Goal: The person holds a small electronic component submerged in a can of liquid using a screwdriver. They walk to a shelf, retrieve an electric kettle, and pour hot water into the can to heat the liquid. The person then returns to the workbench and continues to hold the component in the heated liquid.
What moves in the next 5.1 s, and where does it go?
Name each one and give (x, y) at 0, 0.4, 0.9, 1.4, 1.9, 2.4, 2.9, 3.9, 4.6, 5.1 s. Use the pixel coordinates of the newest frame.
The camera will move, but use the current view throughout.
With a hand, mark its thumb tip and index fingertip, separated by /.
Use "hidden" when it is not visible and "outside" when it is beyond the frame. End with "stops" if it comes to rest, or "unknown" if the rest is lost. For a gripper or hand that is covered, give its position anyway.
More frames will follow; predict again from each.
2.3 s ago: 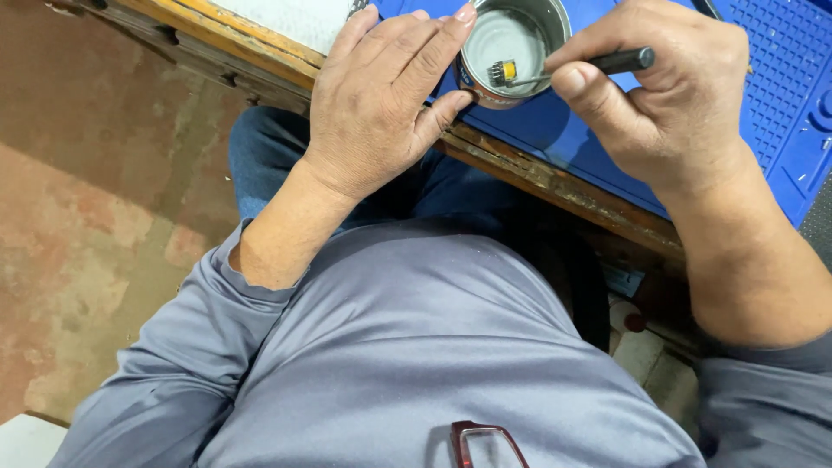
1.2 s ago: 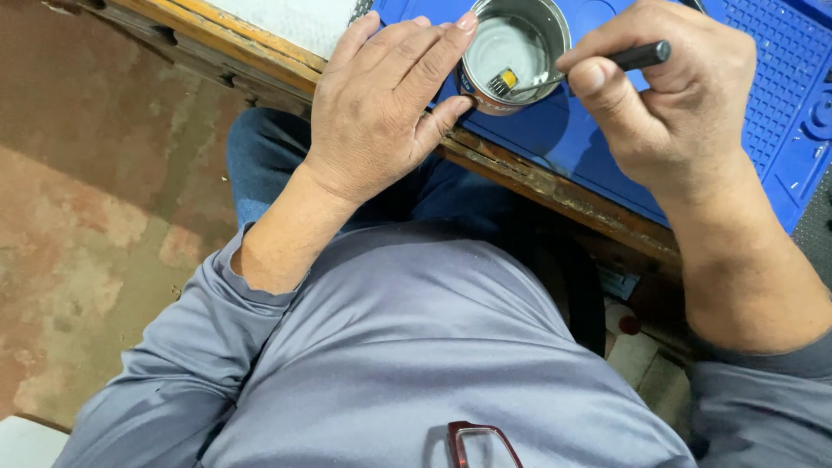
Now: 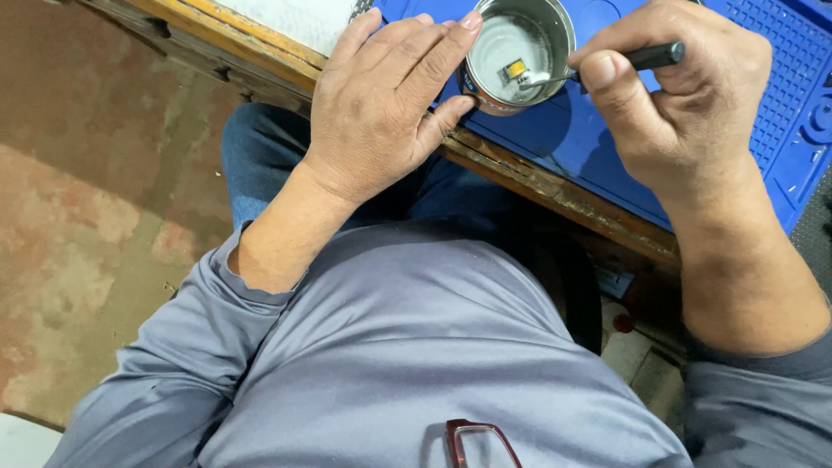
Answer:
black-handled screwdriver: (605, 66) (610, 57) (625, 39) (623, 42) (626, 38) (603, 50) (605, 53) (620, 47) (605, 58) (626, 51)
small yellow and black electronic component: (515, 70) (520, 62) (533, 53) (533, 55) (522, 53) (520, 56) (518, 63) (519, 68) (515, 76) (514, 74)
right hand: (598, 74)/(587, 72) (611, 66)/(605, 67) (637, 47)/(626, 49) (632, 33)/(616, 49) (636, 49)/(623, 52) (602, 60)/(593, 48) (598, 62)/(594, 50) (630, 78)/(619, 58) (600, 71)/(595, 55) (643, 62)/(634, 58)

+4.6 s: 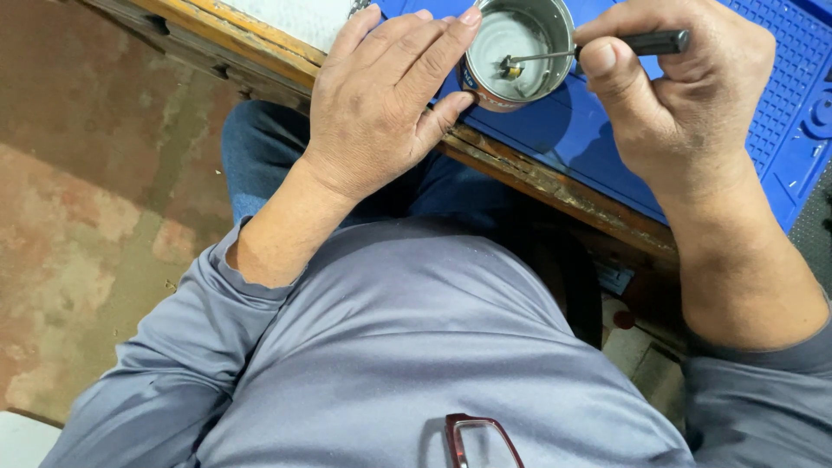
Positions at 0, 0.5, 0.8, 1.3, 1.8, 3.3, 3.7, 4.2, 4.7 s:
black-handled screwdriver: (602, 49) (623, 42) (601, 52) (605, 46) (610, 46) (609, 48) (609, 45) (611, 43) (616, 38)
right hand: (596, 62)/(592, 47) (640, 53)/(631, 49) (605, 57)/(593, 52) (607, 54)/(612, 50) (610, 42)/(616, 49) (617, 51)/(611, 58) (619, 39)/(612, 52) (618, 34)/(609, 40) (631, 41)/(622, 44)

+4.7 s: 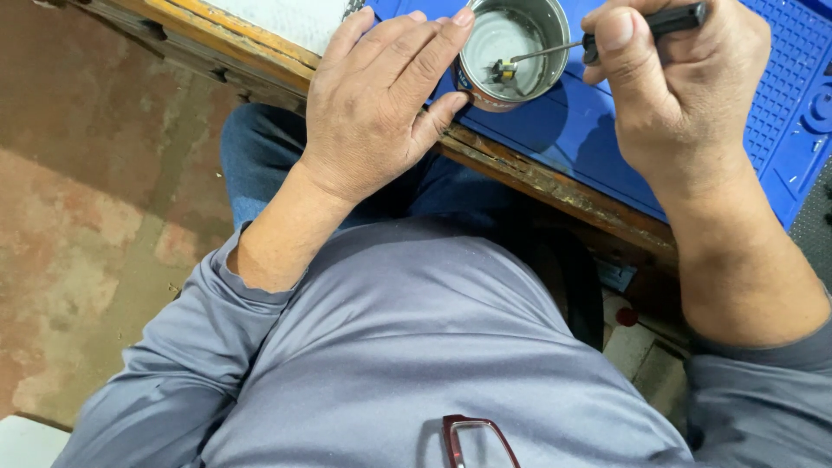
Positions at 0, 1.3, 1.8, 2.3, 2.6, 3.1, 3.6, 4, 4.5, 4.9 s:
black-handled screwdriver: (608, 36) (603, 44) (604, 45) (608, 41) (609, 39) (607, 42) (601, 54) (573, 53) (596, 27) (601, 44)
small yellow and black electronic component: (504, 70) (500, 74) (503, 72) (509, 68) (509, 68) (508, 69) (509, 79) (498, 74) (496, 52) (506, 65)
left hand: (454, 100)/(460, 22) (454, 102)/(458, 22) (454, 102)/(462, 23) (454, 103)/(464, 21) (454, 103)/(464, 21) (463, 89)/(466, 41) (493, 122)/(488, 82) (478, 63)/(459, 45) outside outside
right hand: (623, 39)/(615, 43) (609, 38)/(606, 50) (601, 34)/(604, 44) (618, 42)/(615, 46) (615, 42)/(614, 46) (615, 50)/(608, 52) (606, 49)/(591, 54) (575, 37)/(588, 43) (581, 12)/(590, 16) (585, 29)/(594, 32)

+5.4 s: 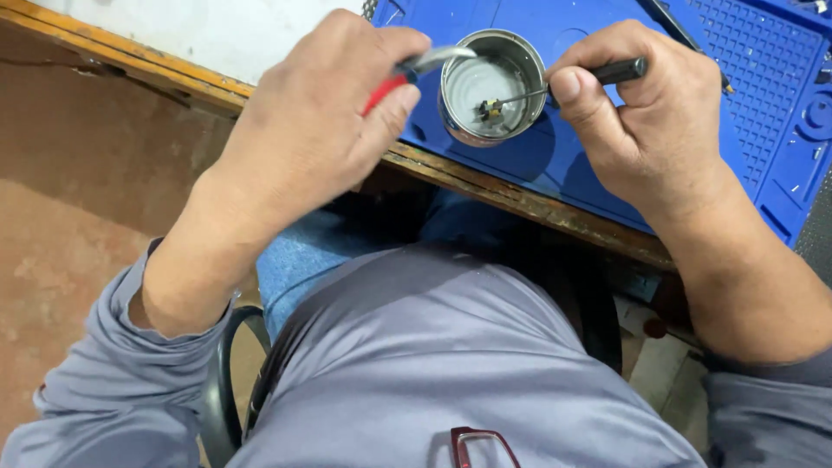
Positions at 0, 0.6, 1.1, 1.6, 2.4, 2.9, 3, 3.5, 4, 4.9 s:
black-handled screwdriver: (575, 85) (565, 80) (567, 78) (566, 78) (567, 79) (562, 79) (567, 77) (555, 85) (558, 85) (569, 78)
red-handled bent-nose pliers: (407, 72) (446, 99) (463, 104) (467, 103) (469, 103) (471, 101) (471, 102) (474, 100) (471, 97) (480, 95)
left hand: (405, 93)/(413, 41) (442, 127)/(456, 96) (438, 119)/(451, 96) (441, 113)/(455, 95) (443, 111)/(452, 98) (439, 113)/(449, 99) (439, 117)/(451, 97) (436, 107)/(443, 97) (437, 102)/(438, 97) (444, 92)/(441, 94)
right hand: (562, 72)/(568, 84) (561, 80)/(570, 84) (564, 76)/(568, 87) (563, 74)/(563, 88) (569, 84)/(561, 87) (562, 89)/(563, 90) (568, 89)/(569, 87) (561, 93)/(565, 85) (558, 97)/(566, 87) (564, 104)/(569, 83)

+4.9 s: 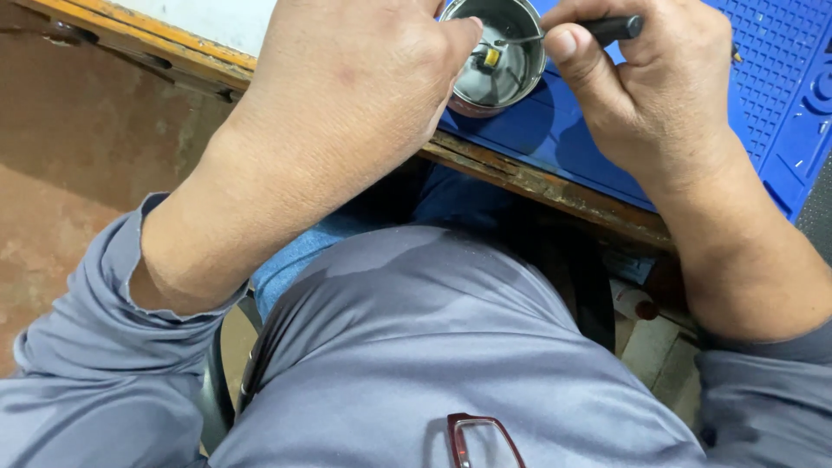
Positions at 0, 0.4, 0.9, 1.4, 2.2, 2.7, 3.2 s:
black-handled screwdriver: (572, 34) (570, 44) (576, 31) (574, 40) (574, 38) (568, 44) (554, 58)
small yellow and black electronic component: (487, 57) (484, 60) (486, 57) (487, 59) (486, 62) (482, 63) (469, 81)
red-handled bent-nose pliers: (476, 51) (474, 53) (473, 52) (475, 53) (473, 56) (387, 25) (301, 7)
left hand: (437, 49)/(433, 51) (428, 48)/(434, 49) (430, 58)/(434, 52) (437, 57)/(429, 55) (430, 60)/(428, 56) (382, 49)/(366, 21) (330, 9)/outside
right hand: (567, 62)/(572, 40) (581, 63)/(582, 49) (583, 52)/(580, 46) (581, 57)/(580, 49) (581, 53)/(580, 50) (558, 65)/(567, 50) (541, 63)/(549, 54)

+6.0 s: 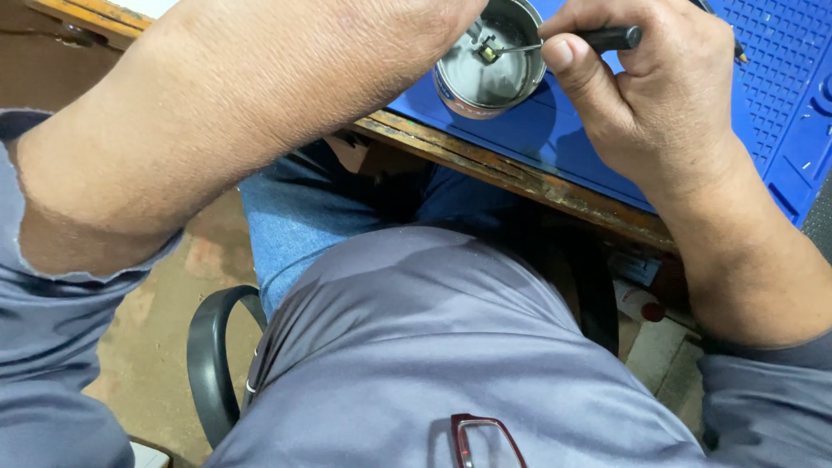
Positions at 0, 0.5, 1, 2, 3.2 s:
black-handled screwdriver: (572, 44) (580, 39) outside outside hidden
small yellow and black electronic component: hidden hidden (492, 25) (392, 15) (317, 33)
red-handled bent-nose pliers: hidden hidden (446, 17) (321, 21) (226, 31)
open metal can: (490, 58) (490, 58) (490, 58) (490, 58) (388, 53)
right hand: (566, 64)/(571, 44) (574, 56)/(576, 41) (655, 17)/(634, 7) outside (396, 135)/outside

